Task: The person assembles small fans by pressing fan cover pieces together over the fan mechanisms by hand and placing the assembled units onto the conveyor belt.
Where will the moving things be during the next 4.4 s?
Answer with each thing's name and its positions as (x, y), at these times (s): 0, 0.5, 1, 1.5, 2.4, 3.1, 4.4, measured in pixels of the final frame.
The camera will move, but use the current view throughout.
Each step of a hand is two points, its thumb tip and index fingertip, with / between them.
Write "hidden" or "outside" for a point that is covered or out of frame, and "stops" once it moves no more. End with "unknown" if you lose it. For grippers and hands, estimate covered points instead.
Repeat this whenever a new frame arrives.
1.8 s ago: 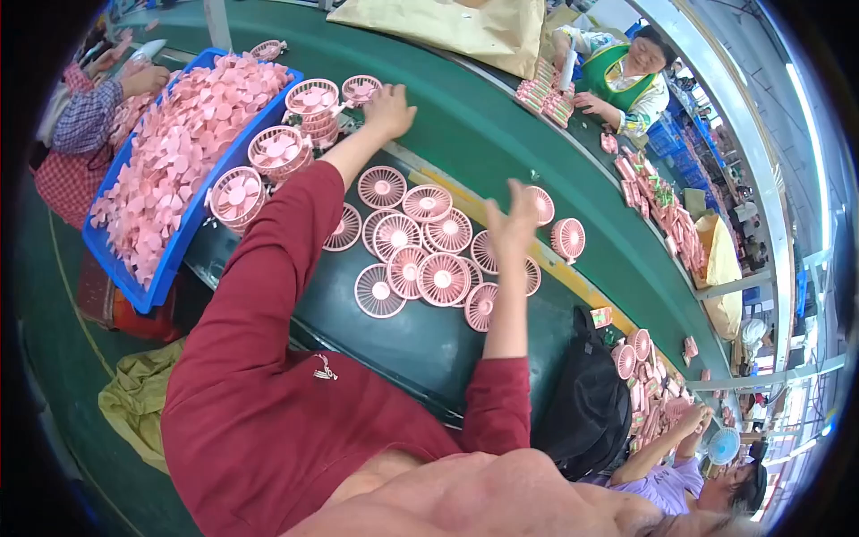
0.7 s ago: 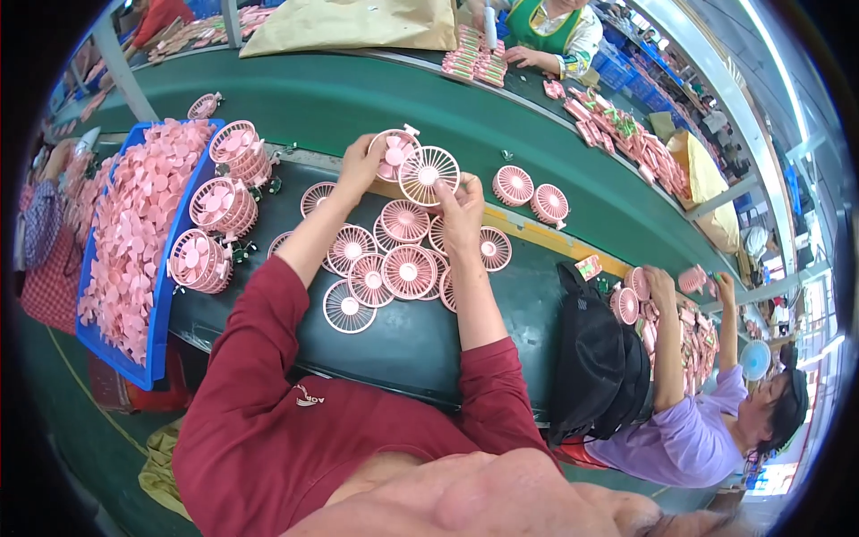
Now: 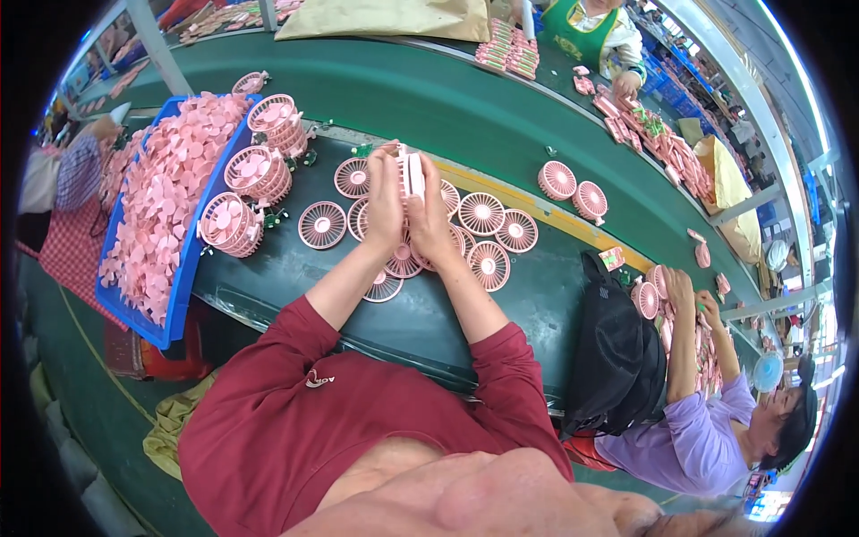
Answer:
pink fan body with blades: (404, 177) (386, 178) (393, 175) (379, 173) (424, 169) stops
round pink fan grille: (416, 179) (414, 178) (417, 178) (402, 173) (428, 166) stops
pink fan body with blades: (250, 169) (250, 169) (250, 169) (250, 169) (254, 169) (328, 155) (370, 190)
round pink fan grille: (356, 177) (356, 177) (356, 177) (356, 177) (356, 177) (407, 159) (393, 186)
left hand: (385, 159)/(392, 146) (388, 165)/(396, 142) (394, 171)/(402, 147) (411, 177)/(408, 152) (239, 158)/(240, 152) (335, 163)/(326, 132) (384, 199)/(355, 160)
right hand: (407, 195)/(421, 155) (410, 199)/(424, 153) (413, 208)/(434, 154) (425, 181)/(424, 152) (391, 178)/(398, 144) (414, 158)/(414, 146) (410, 185)/(375, 187)

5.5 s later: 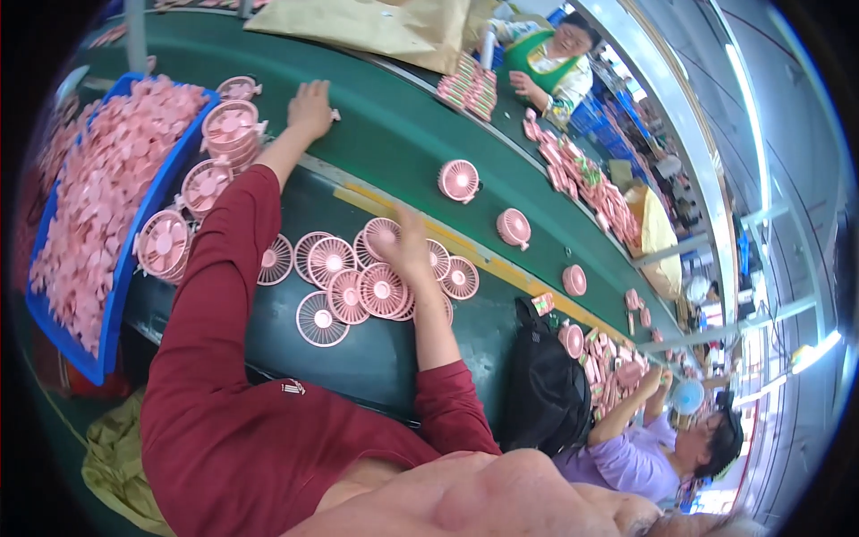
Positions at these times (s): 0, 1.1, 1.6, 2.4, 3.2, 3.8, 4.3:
pink fan body with blades: (317, 115) (398, 246) (388, 244) (436, 256) (410, 210) (504, 261) (504, 261)
round pink fan grille: (384, 239) (405, 241) (395, 243) (440, 255) (421, 209) (507, 259) (507, 259)
pink fan body with blades: (238, 90) (238, 90) (238, 90) (238, 90) (238, 90) (326, 120) (395, 175)
round pink fan grille: (431, 259) (431, 259) (431, 259) (431, 259) (431, 259) (431, 258) (459, 234)
left hand: (323, 106)/(323, 81) (363, 197)/(383, 198) (352, 192)/(368, 192) (370, 196)/(389, 186) (398, 187)/(403, 179) (326, 119)/(323, 108) (376, 151)/(375, 149)
right hand: (372, 236)/(393, 208) (381, 223)/(398, 199) (344, 244)/(386, 196) (373, 238)/(403, 193) (405, 192)/(388, 177) (411, 269)/(432, 238) (457, 219)/(467, 203)

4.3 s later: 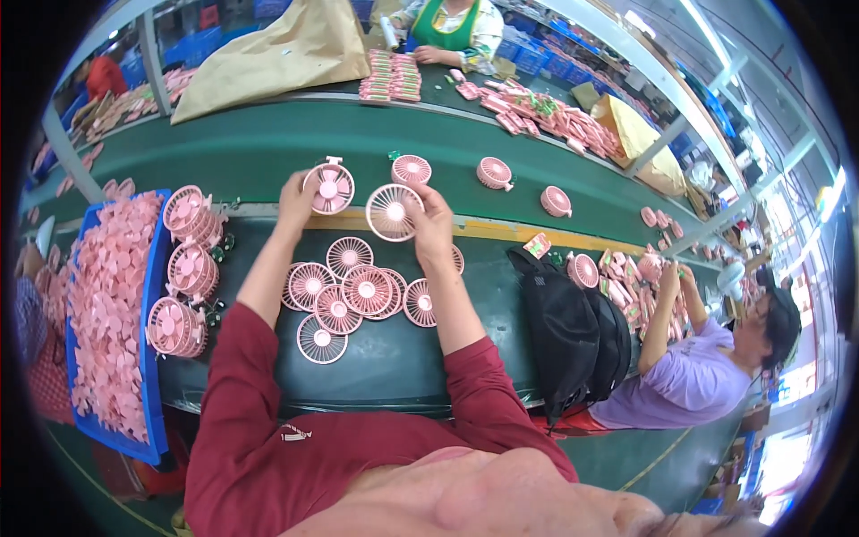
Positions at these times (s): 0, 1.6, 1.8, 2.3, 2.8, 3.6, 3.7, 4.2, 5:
pink fan body with blades: (329, 188) (365, 205) (344, 266) stops
round pink fan grille: (395, 212) (372, 196) (346, 262) stops
pink fan body with blades: (184, 208) (184, 208) (189, 214) (194, 172) (323, 270) (281, 293) (281, 290) (312, 239) (369, 197)
round pink fan grille: (366, 290) (366, 290) (364, 297) (388, 261) (331, 270) (278, 299) (279, 294) (315, 235) (372, 192)
pink fan body with blades: hidden hidden hidden hidden (188, 215) (188, 215) (188, 215) (188, 215) (193, 188)
left hand: (312, 175)/(313, 173) (240, 206)/(229, 183) (196, 187)/(190, 164) (182, 158)/(172, 158) (311, 244)/(325, 233) (283, 253)/(297, 244) (286, 258)/(294, 248) (314, 241)/(311, 227) (182, 173)/(180, 164)
right hand: (403, 200)/(407, 181) (388, 189)/(414, 163) (353, 266)/(353, 224) (403, 228)/(394, 208) (366, 235)/(358, 201) (299, 296)/(304, 240) (301, 290)/(307, 241) (341, 208)/(341, 195) (352, 264)/(362, 235)

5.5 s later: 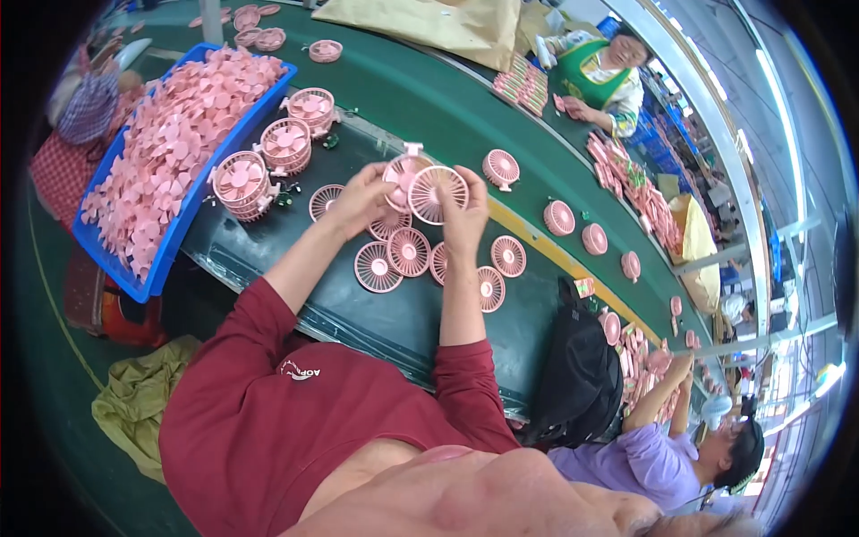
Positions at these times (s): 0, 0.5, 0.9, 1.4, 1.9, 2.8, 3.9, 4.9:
pink fan body with blades: (407, 181) (394, 205) (399, 193) (503, 176) (555, 175) stops
round pink fan grille: (438, 195) (404, 207) (412, 194) (508, 173) (558, 170) stops
pink fan body with blades: (285, 138) (285, 138) (285, 138) (285, 138) (283, 135) (374, 200) (420, 181) (512, 179)
round pink fan grille: (391, 222) (391, 222) (391, 222) (391, 222) (389, 211) (382, 201) (432, 183) (515, 176)
pink fan body with blades: (325, 51) (325, 51) (325, 51) (325, 51) (325, 51) (325, 51) (325, 51) (416, 91)
left hand: (388, 181)/(391, 165) (379, 173)/(402, 177) (400, 197)/(395, 172) (301, 133)/(306, 112) (286, 106)/(290, 101) (360, 164)/(383, 171) (408, 178)/(414, 163) (408, 95)/(392, 85)
right hand: (438, 185)/(452, 170) (371, 223)/(409, 169) (408, 193)/(398, 174) (471, 184)/(499, 170) (373, 223)/(395, 183) (351, 220)/(383, 169) (418, 189)/(421, 164) (488, 262)/(515, 241)

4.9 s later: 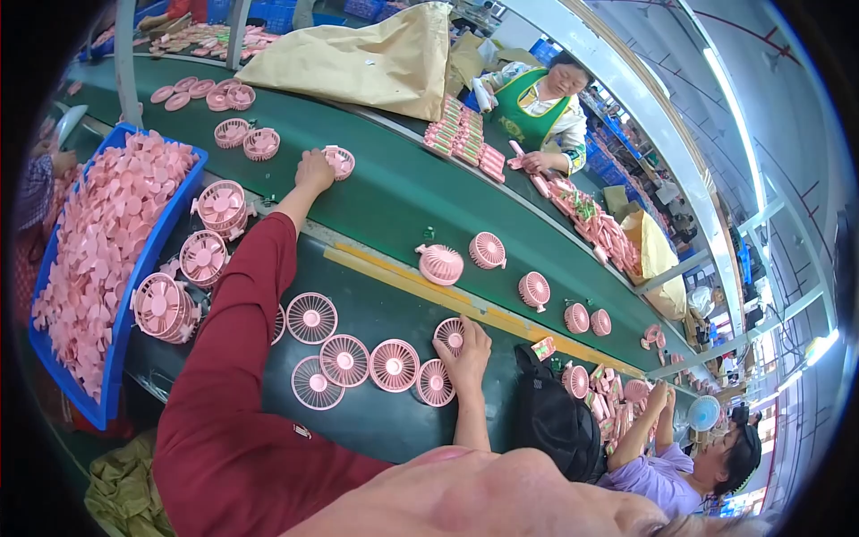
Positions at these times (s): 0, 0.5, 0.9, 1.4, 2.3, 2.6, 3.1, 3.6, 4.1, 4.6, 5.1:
pink fan body with blades: (336, 162) (366, 212) (362, 303) (360, 298) (385, 291) (441, 280) (452, 281) stops
round pink fan grille: (452, 337) (449, 337) (378, 307) (369, 299) (396, 297) (446, 276) (454, 279) stops
pink fan body with blades: (262, 144) (262, 144) (262, 144) (262, 144) (262, 144) (262, 144) (262, 144) (262, 144) (333, 186) (364, 209) (385, 250)
round pink fan grille: (435, 383) (435, 383) (435, 383) (435, 383) (435, 383) (435, 383) (435, 383) (447, 354) (416, 305) (396, 309) (416, 251)
left hand: (330, 164)/(313, 154) (359, 194)/(351, 189) (365, 245)/(395, 250) (354, 249)/(376, 252) (371, 267)/(373, 254) (384, 294)/(381, 278) (384, 300)/(384, 285) (394, 279)/(392, 262) (347, 188)/(333, 173) (361, 202)/(357, 190) (394, 231)/(395, 226)
right hand: (435, 343)/(461, 316) (457, 315)/(463, 309) (376, 288)/(396, 275) (347, 304)/(371, 256) (381, 275)/(382, 251) (433, 258)/(450, 248) (450, 321)/(463, 297) (437, 355)/(448, 326) (427, 291)/(431, 277) (386, 324)/(401, 285) (401, 261)/(432, 230)

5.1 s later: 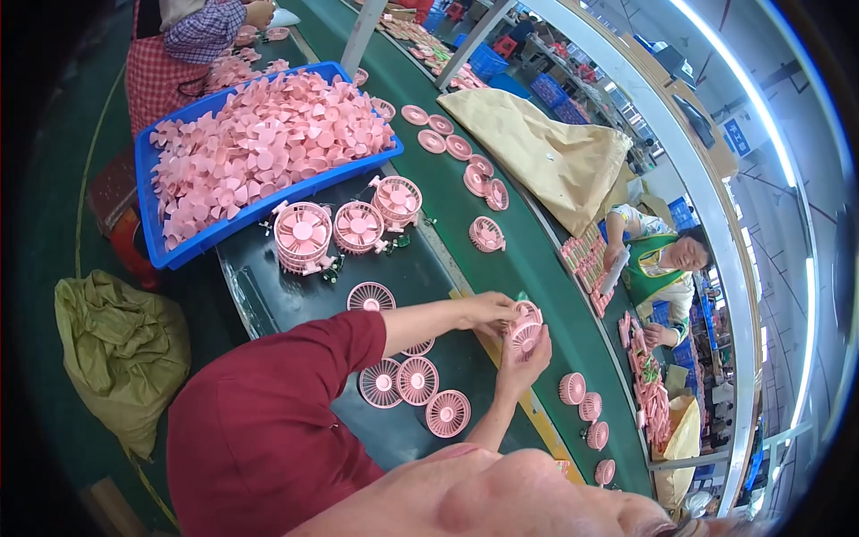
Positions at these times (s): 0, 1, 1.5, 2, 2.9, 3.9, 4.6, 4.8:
pink fan body with blades: (523, 322) (504, 319) (517, 334) (567, 356) (573, 388) stops
round pink fan grille: (528, 336) (508, 325) (518, 338) (567, 355) (578, 387) stops
pink fan body with blades: (486, 234) (486, 234) (486, 234) (514, 275) (505, 243) (344, 213) (359, 221) (359, 221)
left hand: (512, 310)/(512, 307) (497, 312)/(503, 314) (504, 332)/(505, 317) (508, 260)/(521, 239) (511, 220)/(516, 219) (326, 193)/(320, 187) (361, 201)/(351, 194) (414, 291)/(418, 281)
right hand: (505, 337)/(542, 327) (495, 332)/(511, 316) (518, 333)/(526, 323) (528, 357)/(538, 351) stops

